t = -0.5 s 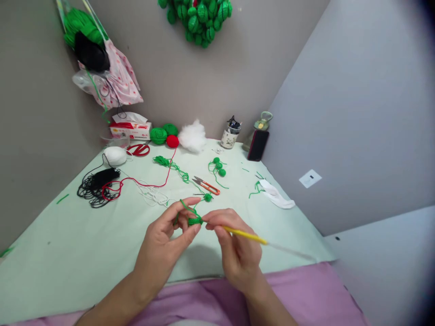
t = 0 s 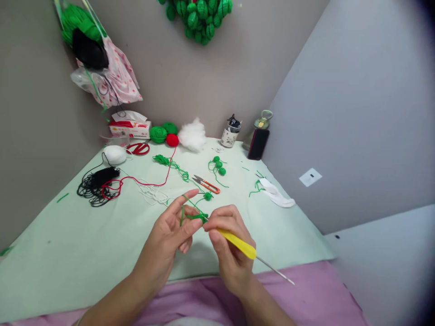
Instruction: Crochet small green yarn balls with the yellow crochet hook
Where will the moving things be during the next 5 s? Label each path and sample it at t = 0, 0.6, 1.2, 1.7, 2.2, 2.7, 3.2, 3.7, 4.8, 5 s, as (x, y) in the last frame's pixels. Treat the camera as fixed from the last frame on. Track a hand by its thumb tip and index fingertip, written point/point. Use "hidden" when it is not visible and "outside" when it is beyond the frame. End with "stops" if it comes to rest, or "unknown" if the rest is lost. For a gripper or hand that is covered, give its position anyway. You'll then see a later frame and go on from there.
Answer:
yellow crochet hook: (239, 244) (247, 215) (250, 214) (244, 208) (233, 253) (218, 255) (244, 213) (245, 233) (240, 217) (237, 238)
small green crochet piece: (197, 219) (196, 220) (196, 216) (201, 222) (203, 226) (195, 215) (205, 220) (198, 220) (204, 224) (201, 218)
left hand: (204, 214)/(197, 191) (199, 215)/(201, 195) (201, 213)/(204, 201) (202, 216)/(204, 201) (205, 214)/(206, 199) (204, 211)/(204, 195) (206, 217)/(208, 200) (202, 219)/(204, 204) (204, 219)/(207, 203) (205, 214)/(204, 198)
right hand: (212, 228)/(201, 225) (227, 215)/(216, 217) (227, 212)/(216, 214) (228, 209)/(216, 214) (218, 225)/(204, 219) (210, 226)/(199, 218) (222, 209)/(214, 211) (220, 226)/(207, 221) (223, 214)/(213, 217) (211, 223)/(201, 217)

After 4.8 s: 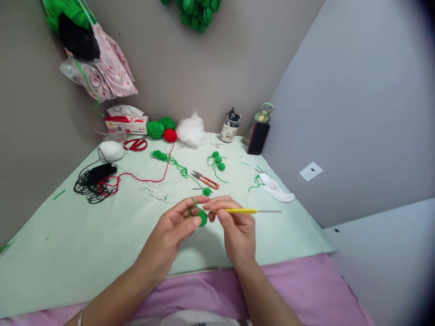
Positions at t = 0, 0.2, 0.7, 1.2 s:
yellow crochet hook: (240, 211) (237, 232) (236, 212) (242, 226)
right hand: (222, 208)/(211, 211) (209, 217)/(199, 212) (217, 206)/(208, 208) (220, 220)/(206, 216)

